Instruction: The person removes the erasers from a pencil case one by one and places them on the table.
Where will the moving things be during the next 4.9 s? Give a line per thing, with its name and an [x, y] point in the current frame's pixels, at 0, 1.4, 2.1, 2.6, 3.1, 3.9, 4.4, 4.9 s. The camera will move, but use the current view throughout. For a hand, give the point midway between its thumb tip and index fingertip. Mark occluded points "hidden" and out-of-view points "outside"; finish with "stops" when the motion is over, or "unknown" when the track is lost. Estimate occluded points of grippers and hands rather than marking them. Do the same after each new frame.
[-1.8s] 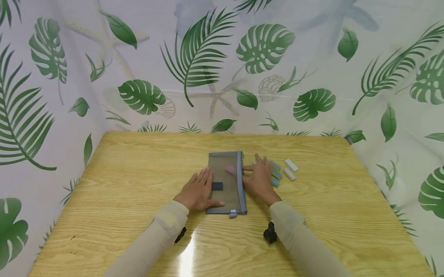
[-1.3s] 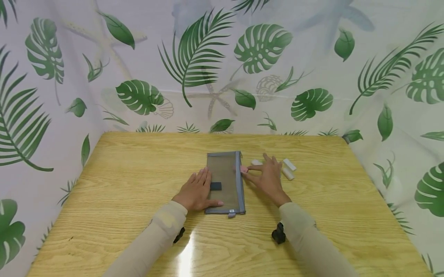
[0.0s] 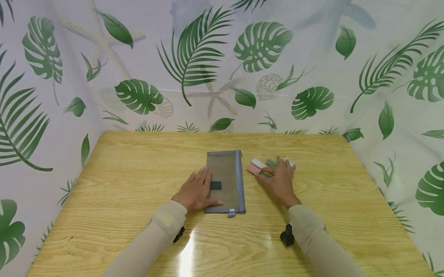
right hand: [263, 171] [260, 171] [250, 173] [246, 176] [243, 178] [246, 181] [236, 180] [236, 178]

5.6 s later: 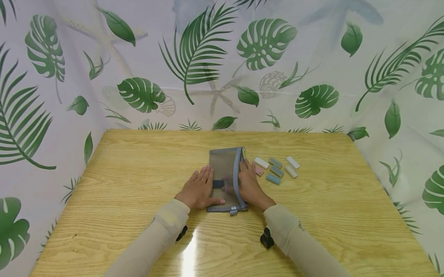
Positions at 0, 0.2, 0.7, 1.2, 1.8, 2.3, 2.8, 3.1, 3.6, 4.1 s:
black eraser: [219, 184] [219, 184] [219, 184] [219, 185] [222, 185] [229, 184] [240, 181] [250, 180] [261, 181] [265, 181]
right hand: [241, 178] [239, 177] [238, 178] [239, 178] [249, 182] [244, 181] [252, 179] [260, 177] [271, 179] [275, 180]

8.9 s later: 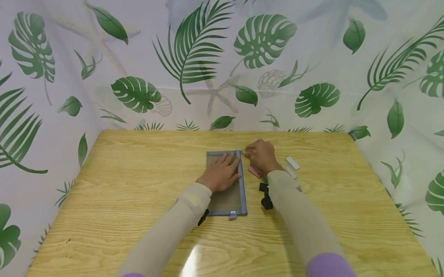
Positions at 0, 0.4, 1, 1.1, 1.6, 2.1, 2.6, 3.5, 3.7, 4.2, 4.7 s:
right hand: [250, 150] [249, 150] [249, 151] [249, 151] [249, 151] [248, 153] [248, 155] [248, 157] [247, 158] stops

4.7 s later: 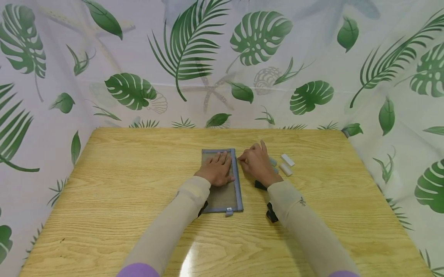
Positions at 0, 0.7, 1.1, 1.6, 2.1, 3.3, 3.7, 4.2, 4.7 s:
right hand: [244, 158] [245, 161] [246, 163] [246, 165] [246, 166] stops

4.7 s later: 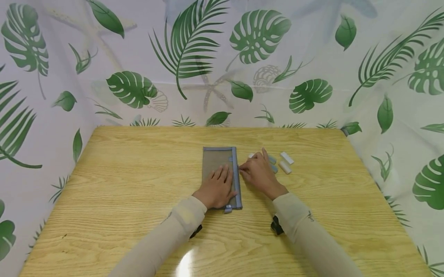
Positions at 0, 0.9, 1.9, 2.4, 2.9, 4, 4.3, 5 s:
right hand: [245, 167] [245, 168] [246, 171] [246, 173] [247, 175] [247, 181] stops

